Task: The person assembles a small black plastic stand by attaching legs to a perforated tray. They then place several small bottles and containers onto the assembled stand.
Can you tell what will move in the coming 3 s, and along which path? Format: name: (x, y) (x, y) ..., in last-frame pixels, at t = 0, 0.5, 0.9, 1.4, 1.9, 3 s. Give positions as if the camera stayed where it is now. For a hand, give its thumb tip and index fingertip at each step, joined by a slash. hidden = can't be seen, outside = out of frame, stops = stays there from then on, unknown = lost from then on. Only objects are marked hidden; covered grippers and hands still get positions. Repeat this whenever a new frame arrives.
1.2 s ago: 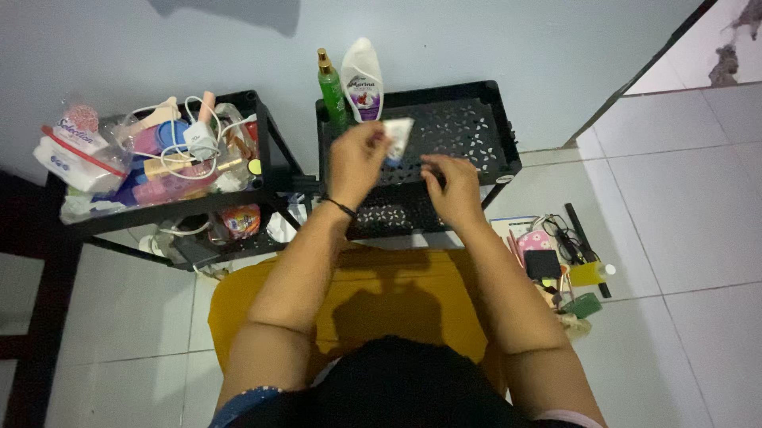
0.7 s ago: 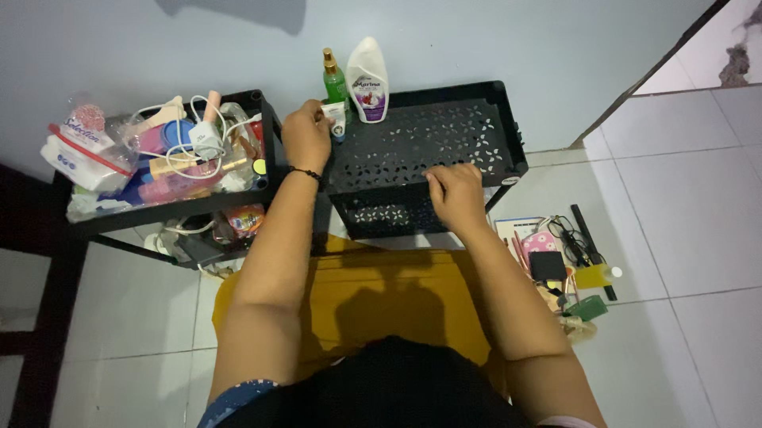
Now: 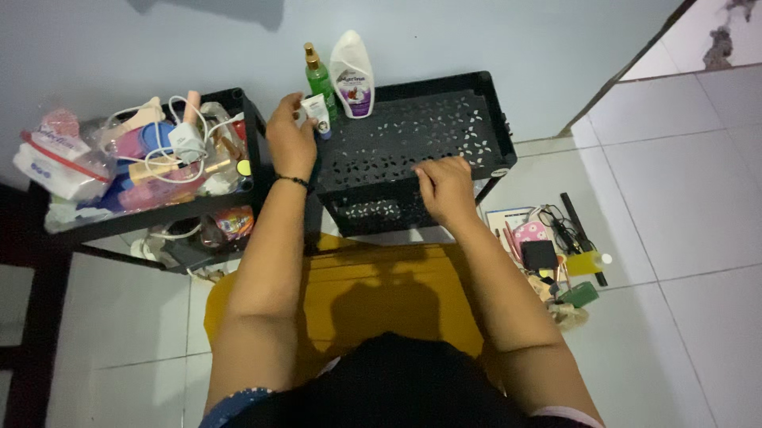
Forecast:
black square compact case: (538, 254) (538, 254) (533, 251) (530, 249) (546, 191) (405, 131)
left hand: (313, 121)/(298, 95) (328, 176)/(311, 147) (323, 179)/(317, 153) (323, 177)/(314, 153) (367, 172)/(359, 141) (390, 159)/(389, 137)
right hand: (420, 170)/(416, 171) (437, 189)/(433, 173) (525, 233)/(528, 228) (512, 250)/(538, 240) (536, 205)/(562, 181) (414, 147)/(411, 120)

